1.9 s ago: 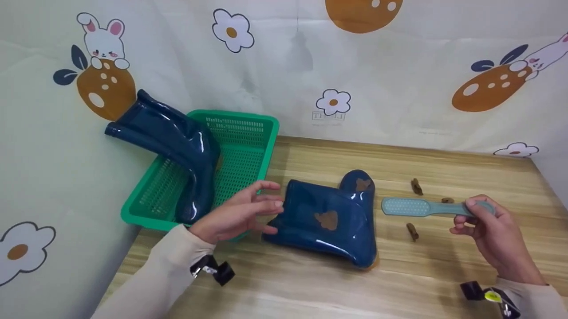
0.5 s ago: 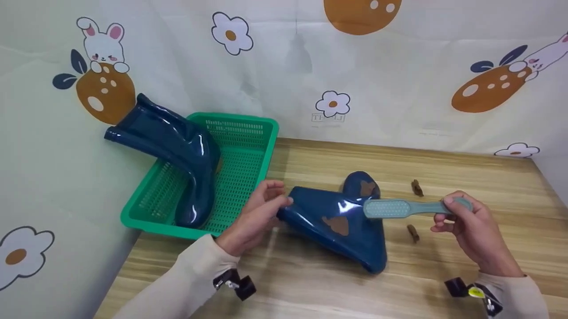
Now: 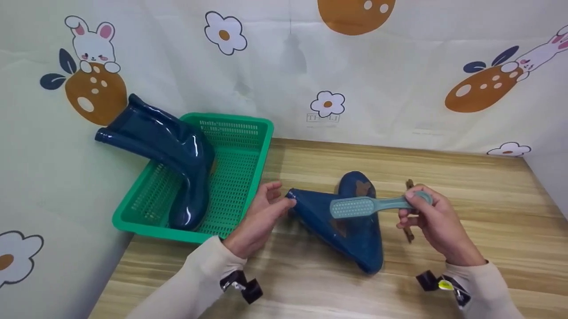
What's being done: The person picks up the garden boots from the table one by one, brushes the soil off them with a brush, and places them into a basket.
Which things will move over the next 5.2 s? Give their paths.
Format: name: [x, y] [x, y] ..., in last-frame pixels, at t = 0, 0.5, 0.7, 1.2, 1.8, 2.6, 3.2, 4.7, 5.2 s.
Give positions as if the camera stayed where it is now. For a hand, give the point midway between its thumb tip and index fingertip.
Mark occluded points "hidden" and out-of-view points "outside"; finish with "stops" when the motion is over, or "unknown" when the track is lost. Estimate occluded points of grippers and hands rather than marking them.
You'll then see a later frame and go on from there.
dark blue rubber boot: [344, 225] [347, 226] [344, 222] [343, 217] stops
light teal shoe brush: [379, 205] [380, 206] [372, 205] [385, 206] [374, 200] [384, 204] [389, 218] [390, 218] [402, 204]
left hand: [284, 194] [287, 193] [287, 188] stops
right hand: [403, 200] [403, 202] [397, 201] [407, 203] [396, 199] [406, 203] [413, 214] [415, 212] [427, 207]

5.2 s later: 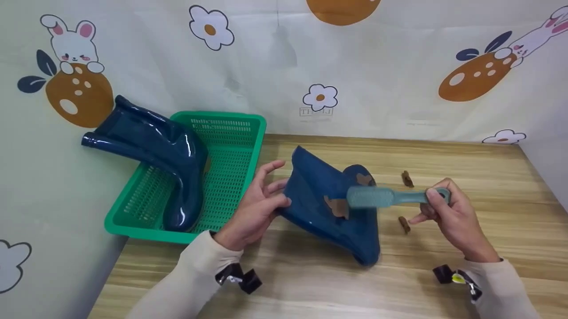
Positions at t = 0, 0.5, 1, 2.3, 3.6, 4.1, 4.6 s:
light teal shoe brush: [398, 197] [392, 195] [384, 195] [387, 202] [379, 202] [392, 185] [398, 195]
right hand: [423, 200] [419, 198] [410, 197] [410, 197] [403, 197] [419, 187] [425, 193]

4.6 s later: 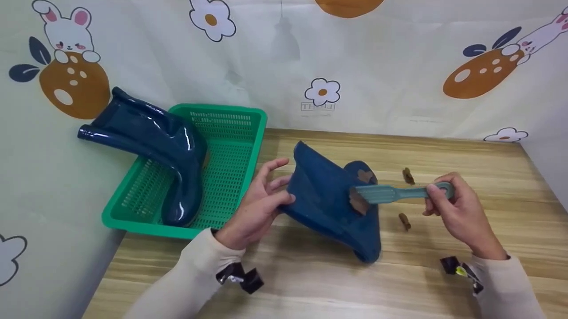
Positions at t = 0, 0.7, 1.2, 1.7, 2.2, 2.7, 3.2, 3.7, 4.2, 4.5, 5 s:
dark blue rubber boot: [337, 206] [337, 204] [329, 196] [324, 190] stops
light teal shoe brush: [400, 192] [429, 196] [415, 178] [395, 189] [395, 196] [398, 196] [396, 180] [386, 193] [391, 193] [388, 188] [387, 192]
left hand: [287, 181] [288, 181] [280, 172] [282, 151] [286, 158] [288, 162] [288, 164] [290, 165] [288, 163] stops
right hand: [428, 191] [441, 199] [441, 187] [418, 189] [414, 204] [416, 199] [413, 187] [403, 197] [407, 193] [402, 193] [402, 194]

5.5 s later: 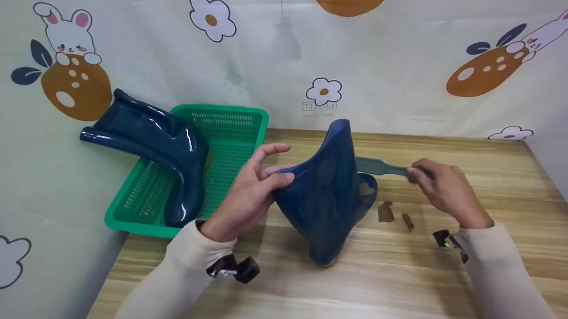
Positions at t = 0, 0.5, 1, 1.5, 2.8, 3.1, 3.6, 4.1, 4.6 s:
dark blue rubber boot: [325, 195] [324, 194] [325, 194] [313, 186] [300, 193] stops
light teal shoe brush: [390, 169] [397, 186] [396, 193] [390, 178] [372, 195] [379, 198] [385, 199] [384, 195] [389, 189]
left hand: [286, 163] [287, 161] [286, 160] [273, 135] [260, 156] [258, 153] [261, 158] stops
right hand: [403, 178] [414, 188] [410, 197] [406, 188] [385, 197] [398, 203] [406, 201] [400, 200] [405, 197]

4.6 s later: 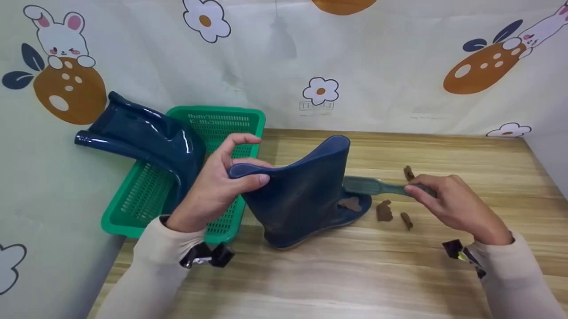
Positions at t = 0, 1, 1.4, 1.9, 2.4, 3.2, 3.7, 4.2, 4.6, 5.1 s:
light teal shoe brush: [387, 188] [380, 199] [378, 201] [380, 199] [394, 190] [386, 192] [398, 200] [385, 200] [420, 196] [405, 201]
right hand: [404, 196] [395, 203] [392, 205] [394, 203] [407, 198] [399, 199] [413, 206] [402, 204] [433, 202] [422, 206]

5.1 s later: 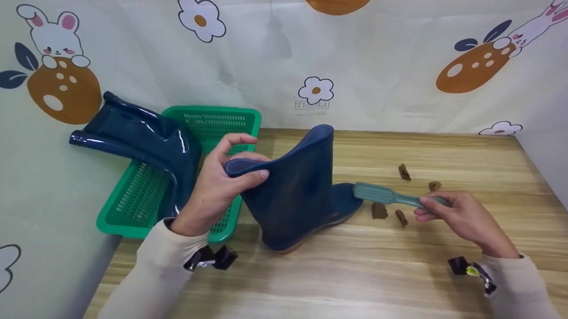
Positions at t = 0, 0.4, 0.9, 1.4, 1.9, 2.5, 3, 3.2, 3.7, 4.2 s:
dark blue rubber boot: [293, 194] [294, 194] [295, 194] [294, 193] [294, 194] [305, 181] [322, 183] [330, 183] [337, 188] [325, 191]
light teal shoe brush: [399, 198] [403, 197] [404, 197] [415, 199] [404, 199] [414, 197] [417, 199] [418, 200] [411, 197] [406, 196]
left hand: [258, 158] [261, 158] [263, 159] [262, 159] [263, 157] [295, 136] [314, 123] [328, 117] [321, 119] [296, 107]
right hand: [416, 204] [422, 201] [421, 202] [428, 204] [422, 202] [432, 203] [435, 204] [432, 203] [428, 203] [423, 202]

